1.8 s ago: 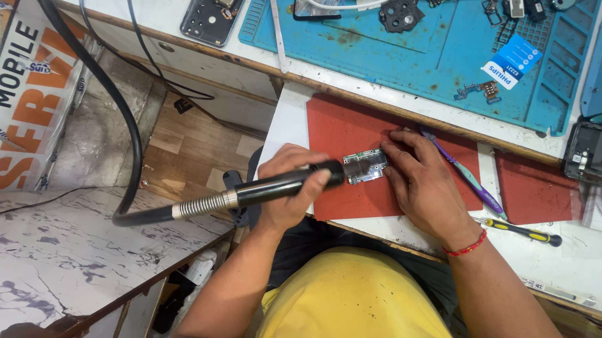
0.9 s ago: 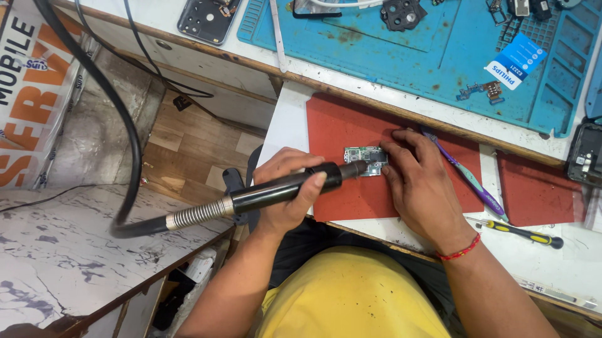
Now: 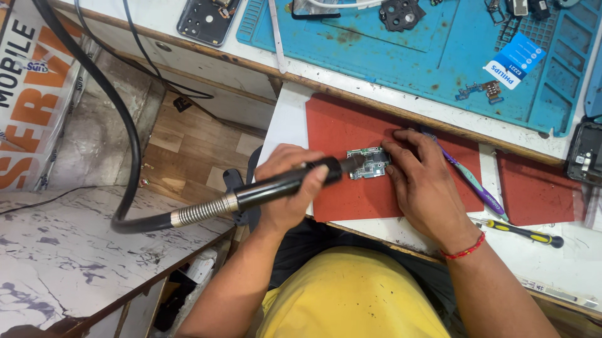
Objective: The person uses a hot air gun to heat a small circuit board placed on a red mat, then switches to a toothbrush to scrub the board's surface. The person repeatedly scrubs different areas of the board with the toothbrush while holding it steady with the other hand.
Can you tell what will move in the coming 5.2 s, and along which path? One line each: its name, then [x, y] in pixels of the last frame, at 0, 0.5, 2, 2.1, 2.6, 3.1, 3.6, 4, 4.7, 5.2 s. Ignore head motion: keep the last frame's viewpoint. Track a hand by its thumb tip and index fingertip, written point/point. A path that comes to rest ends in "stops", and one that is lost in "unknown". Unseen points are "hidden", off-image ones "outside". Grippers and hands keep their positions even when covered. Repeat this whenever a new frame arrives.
left hand: [324, 171]/[320, 156] [322, 168]/[317, 153] [326, 178]/[323, 164] [321, 172]/[316, 156] [332, 188]/[328, 168] [319, 173]/[315, 159] [321, 171]/[318, 162] [323, 169]/[319, 159] [330, 182]/[326, 165] [328, 181]/[323, 163]
right hand: [389, 169]/[386, 142] [388, 169]/[388, 144] [386, 172]/[384, 146] [386, 172]/[384, 146] [387, 172]/[385, 146] [394, 167]/[392, 143] [386, 189]/[378, 148] [386, 185]/[377, 149] [397, 183]/[381, 148] [391, 169]/[384, 141]

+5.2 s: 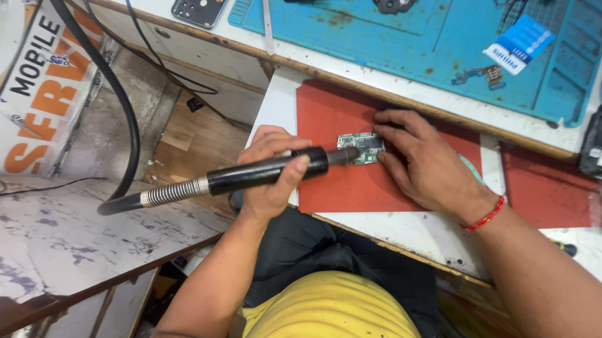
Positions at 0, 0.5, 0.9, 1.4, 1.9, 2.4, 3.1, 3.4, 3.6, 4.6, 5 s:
black hot air gun: [256, 174] [253, 168] [251, 175] [249, 171] [251, 174] [254, 177] [250, 178] [245, 175] [244, 178] [241, 172] [251, 183]
small green circuit board: [360, 148] [361, 150] [354, 153] [349, 158] stops
left hand: [308, 162]/[305, 145] [304, 150]/[300, 137] [303, 158]/[298, 142] [298, 154]/[294, 141] [302, 163]/[299, 147] [310, 171]/[305, 148] [304, 169]/[302, 152] [299, 158]/[296, 145] [298, 160]/[295, 146] [293, 151]/[288, 140] [305, 177]/[304, 159]
right hand: [381, 158]/[375, 128] [382, 156]/[379, 126] [377, 160]/[370, 132] [372, 166]/[367, 138] stops

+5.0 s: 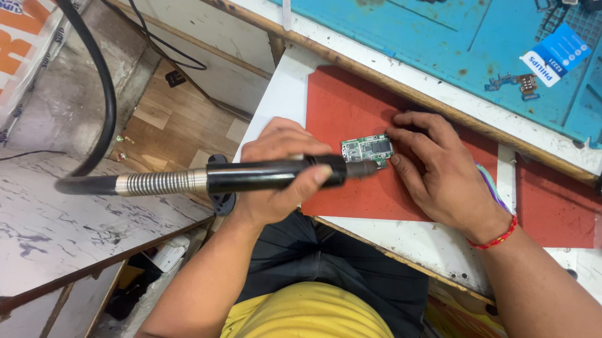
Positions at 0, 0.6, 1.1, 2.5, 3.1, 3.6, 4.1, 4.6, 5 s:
black hot air gun: [262, 175] [262, 172] [265, 175] [253, 162] [265, 173] [259, 167] [260, 162] [261, 161] [257, 157]
left hand: [326, 172]/[324, 151] [325, 168]/[321, 149] [329, 172]/[324, 152] [315, 144]/[307, 128] [330, 169]/[325, 147] [324, 158]/[318, 139] [324, 149]/[315, 129] [326, 151]/[317, 128] [319, 146]/[314, 127]

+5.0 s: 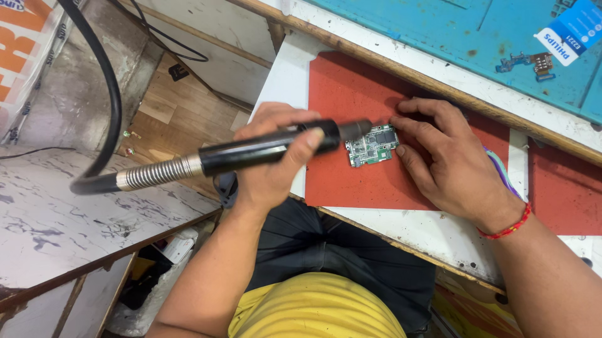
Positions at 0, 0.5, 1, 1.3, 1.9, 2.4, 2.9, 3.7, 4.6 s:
black hot air gun: [256, 151] [249, 153] [259, 151] [261, 160] [256, 152] [262, 159] [266, 160] [258, 152] [263, 163]
left hand: [318, 137]/[313, 118] [310, 135]/[306, 120] [317, 136]/[314, 124] [323, 154]/[320, 136] [317, 137]/[310, 120] [328, 156]/[323, 133] [329, 156]/[325, 135] [320, 136]/[312, 119] [329, 154]/[322, 129]

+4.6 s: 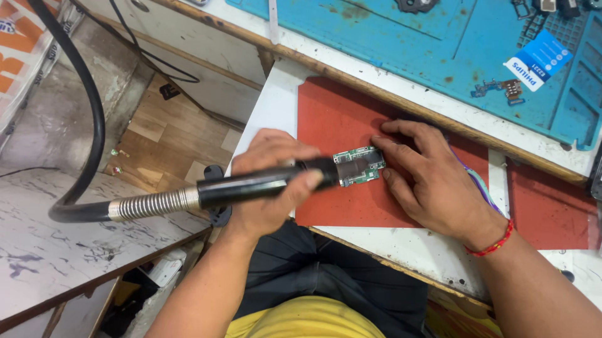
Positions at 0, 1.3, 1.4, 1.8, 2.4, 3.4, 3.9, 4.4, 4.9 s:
black hot air gun: [254, 186] [250, 172] [253, 182] [252, 175] [246, 171] [252, 175] [251, 177] [256, 181] [256, 180]
left hand: [318, 178]/[311, 154] [315, 167]/[311, 149] [317, 174]/[313, 153] [315, 171]/[314, 150] [313, 165]/[310, 147] [315, 167]/[313, 150] [316, 180]/[314, 157] [320, 179]/[315, 155] [319, 174]/[313, 153]
right hand: [389, 175]/[376, 140] [396, 170]/[386, 139] [395, 170]/[386, 140] [393, 169]/[385, 139] [391, 171]/[384, 141] [395, 169]/[385, 141] [389, 166]/[387, 135] [387, 170]/[381, 141] [386, 171]/[380, 141]

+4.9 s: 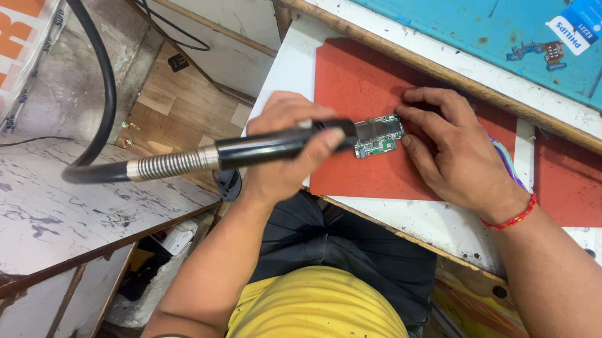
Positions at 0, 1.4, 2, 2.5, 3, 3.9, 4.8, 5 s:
left hand: [339, 140]/[332, 119] [328, 132]/[323, 119] [331, 136]/[328, 123] [334, 151]/[334, 133] [329, 134]/[323, 121] [329, 133]/[321, 114] [333, 135]/[324, 118] [338, 146]/[331, 124]
right hand: [405, 142]/[400, 110] [416, 137]/[402, 105] [407, 154]/[390, 107] [398, 160]/[397, 114] [407, 157]/[394, 117] [403, 145]/[400, 109] stops

